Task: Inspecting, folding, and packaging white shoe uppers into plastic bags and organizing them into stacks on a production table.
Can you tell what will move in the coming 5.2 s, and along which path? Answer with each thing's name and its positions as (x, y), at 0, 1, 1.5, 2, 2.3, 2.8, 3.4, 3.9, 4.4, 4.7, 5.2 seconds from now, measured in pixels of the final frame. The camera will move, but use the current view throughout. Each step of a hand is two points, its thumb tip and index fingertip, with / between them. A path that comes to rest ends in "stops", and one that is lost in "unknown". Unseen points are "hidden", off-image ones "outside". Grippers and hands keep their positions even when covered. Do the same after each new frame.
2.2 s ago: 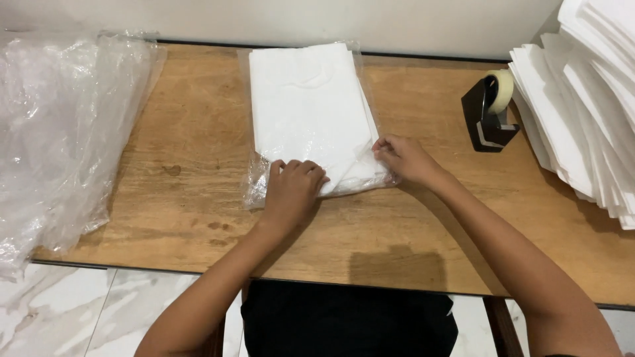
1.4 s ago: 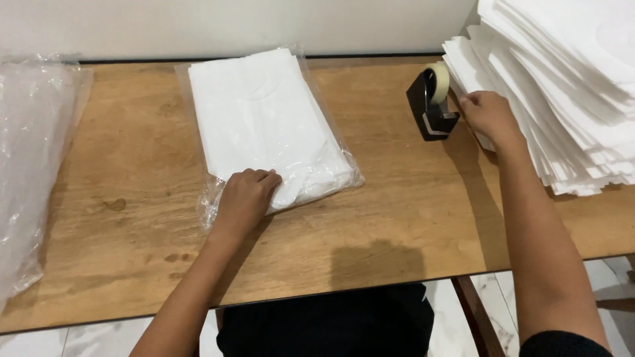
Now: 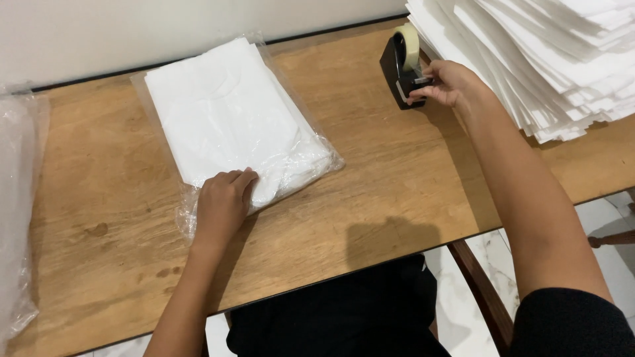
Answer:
plastic-bagged pack of white shoe uppers: (233, 127) (235, 127) (234, 128) (234, 128) (232, 129) (231, 131) (224, 134) (224, 135) (223, 136) (227, 133) (227, 133)
piece of clear tape: hidden (423, 83) (422, 83) (420, 101) (403, 105) (316, 145) (259, 172) (252, 180) (253, 181) stops
left hand: (256, 178)/(253, 182) (252, 183)/(256, 180) (253, 183)/(255, 181) (252, 183)/(255, 181) (253, 184)/(253, 180) (246, 191)/(254, 182) (247, 186)/(250, 180) (247, 183)/(246, 171) (241, 190)/(246, 176) (242, 186)/(249, 178) (245, 172)/(249, 174)
right hand: (426, 74)/(426, 76) (422, 85)/(425, 98) (421, 85)/(421, 99) (423, 94)/(423, 102) (409, 102)/(407, 107) (323, 162)/(316, 138) (262, 167)/(254, 162) (259, 183)/(248, 159) (266, 179)/(258, 156) (255, 182)/(261, 166) (255, 180)/(264, 169)

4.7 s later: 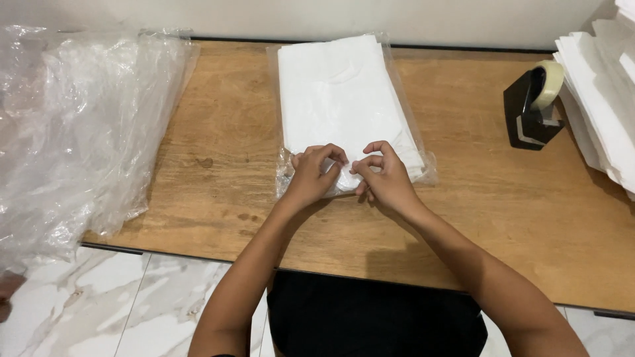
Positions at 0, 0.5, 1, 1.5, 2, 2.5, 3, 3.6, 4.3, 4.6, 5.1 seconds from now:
left hand: (339, 165)/(347, 160) (347, 154)/(347, 157) (344, 157)/(347, 157) (344, 168)/(344, 155) (344, 168)/(343, 155) (346, 169)/(344, 150) (350, 171)/(342, 152) (350, 171)/(337, 144) (342, 166)/(328, 141) (341, 165)/(327, 144) (341, 168)/(330, 151)
right hand: (354, 165)/(362, 152) (355, 163)/(365, 156) (357, 162)/(370, 157) (354, 163)/(372, 155) (373, 152)/(376, 144) (356, 168)/(359, 149) (359, 168)/(359, 152) (358, 171)/(361, 134) (358, 170)/(379, 120) (354, 166)/(377, 121) (353, 171)/(369, 130)

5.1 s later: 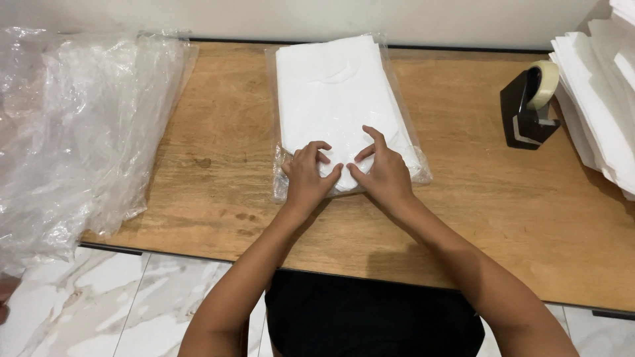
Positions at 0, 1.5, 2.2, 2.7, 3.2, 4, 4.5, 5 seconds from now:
plastic-bagged pack of white shoe uppers: (340, 115) (335, 120) (343, 121) (342, 118) (360, 136) (315, 162) (274, 170) (220, 68)
left hand: (340, 168)/(329, 151) (328, 71)/(312, 61) (312, 85)/(294, 79) (295, 106)/(278, 112) (328, 130)/(293, 116) (268, 142)/(291, 132) (246, 160)/(231, 146) (198, 91)/(212, 90)
right hand: (352, 171)/(367, 130) (341, 75)/(345, 60) (363, 71)/(375, 59) (373, 98)/(398, 91) (381, 116)/(394, 98) (332, 124)/(361, 115) (308, 131)/(326, 133) (264, 41)/outside

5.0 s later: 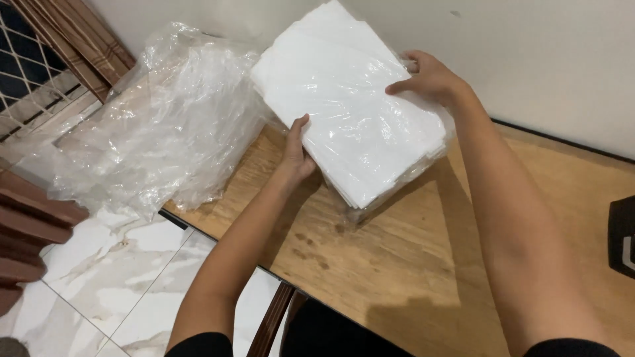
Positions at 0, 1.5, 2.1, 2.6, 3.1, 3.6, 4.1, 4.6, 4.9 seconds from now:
plastic-bagged pack of white shoe uppers: (349, 107) (339, 96) (342, 99) (345, 99) (408, 129) stops
black tape dispenser: (623, 236) (623, 236) (623, 236) (623, 236) (623, 236) (623, 236) (623, 236) outside outside
left hand: (309, 115)/(319, 116) (314, 78)/(294, 61) (315, 79)/(294, 71) (337, 101)/(329, 86) (450, 155)/(435, 143) outside outside outside outside
right hand: (387, 91)/(405, 55) (384, 88)/(403, 80) (386, 88)/(404, 79) (389, 123)/(391, 107) (441, 232)/(429, 214) outside outside outside outside

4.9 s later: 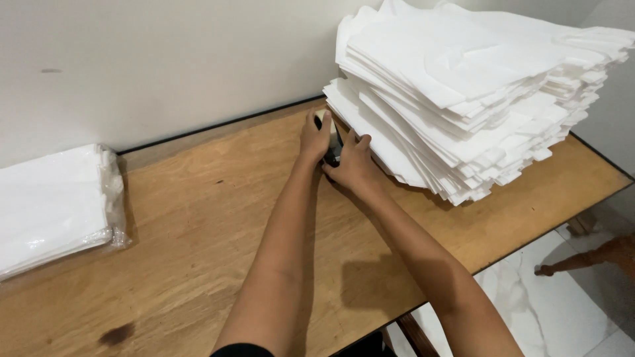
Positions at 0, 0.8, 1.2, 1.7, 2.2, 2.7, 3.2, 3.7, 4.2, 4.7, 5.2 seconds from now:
black tape dispenser: (330, 144) (411, 205) (411, 211) stops
thick stack of white shoe uppers: (442, 69) (442, 69) (442, 69) (440, 65) (444, 72) (442, 77) (435, 87) (439, 78) (429, 46) (283, 117) (308, 164)
left hand: (326, 109)/(312, 109) (417, 186)/(385, 174) (404, 116)/(377, 120) (396, 69)/(379, 89) (406, 62)/(387, 90) (400, 67)/(392, 89) (393, 63)/(392, 81) (373, 48)/(374, 64) (346, 6)/(351, 20) (240, 93)/(222, 97) (265, 151)/(236, 153)
right hand: (324, 167)/(355, 131) (403, 238)/(420, 203) (441, 193)/(445, 188) (503, 32)/(551, 38) (499, 54)/(541, 66) (492, 60)/(508, 63) (489, 61)/(514, 57) (498, 42)/(504, 46) outside (333, 108)/(344, 115) (344, 156)/(359, 140)

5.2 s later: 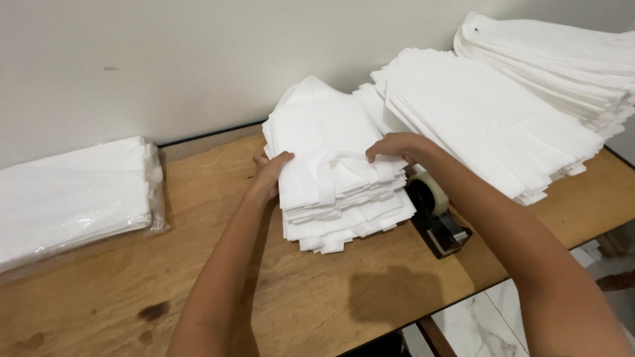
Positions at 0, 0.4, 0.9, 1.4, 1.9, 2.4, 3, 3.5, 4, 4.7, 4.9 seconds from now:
black tape dispenser: (437, 216) (437, 216) (431, 212) (452, 218) (452, 219) (436, 208) (453, 220) stops
thick stack of white shoe uppers: (335, 167) (337, 161) (337, 159) (345, 163) (344, 162) (342, 164) (290, 203) stops
thin bunch of white shoe uppers: hidden hidden hidden hidden hidden hidden (331, 154) (343, 171) (266, 159) (234, 240) (231, 241)
left hand: (296, 152)/(267, 153) (302, 153)/(275, 149) (308, 166)/(276, 147) (321, 168)/(281, 147) (325, 167)/(283, 147) (317, 183)/(291, 184) (297, 178)/(275, 174) (302, 174)/(284, 161) (211, 190)/(202, 163) (194, 253)/(174, 228) (197, 257)/(174, 232)
right hand: (370, 161)/(385, 146) (366, 146)/(373, 122) (415, 233)/(450, 212) (455, 238)/(473, 207) (457, 236)/(479, 217) (422, 226)/(436, 199) (330, 219)/(321, 192) (330, 236)/(316, 211) (268, 312)/(262, 234) (288, 252)/(287, 213) (282, 258)/(285, 211)

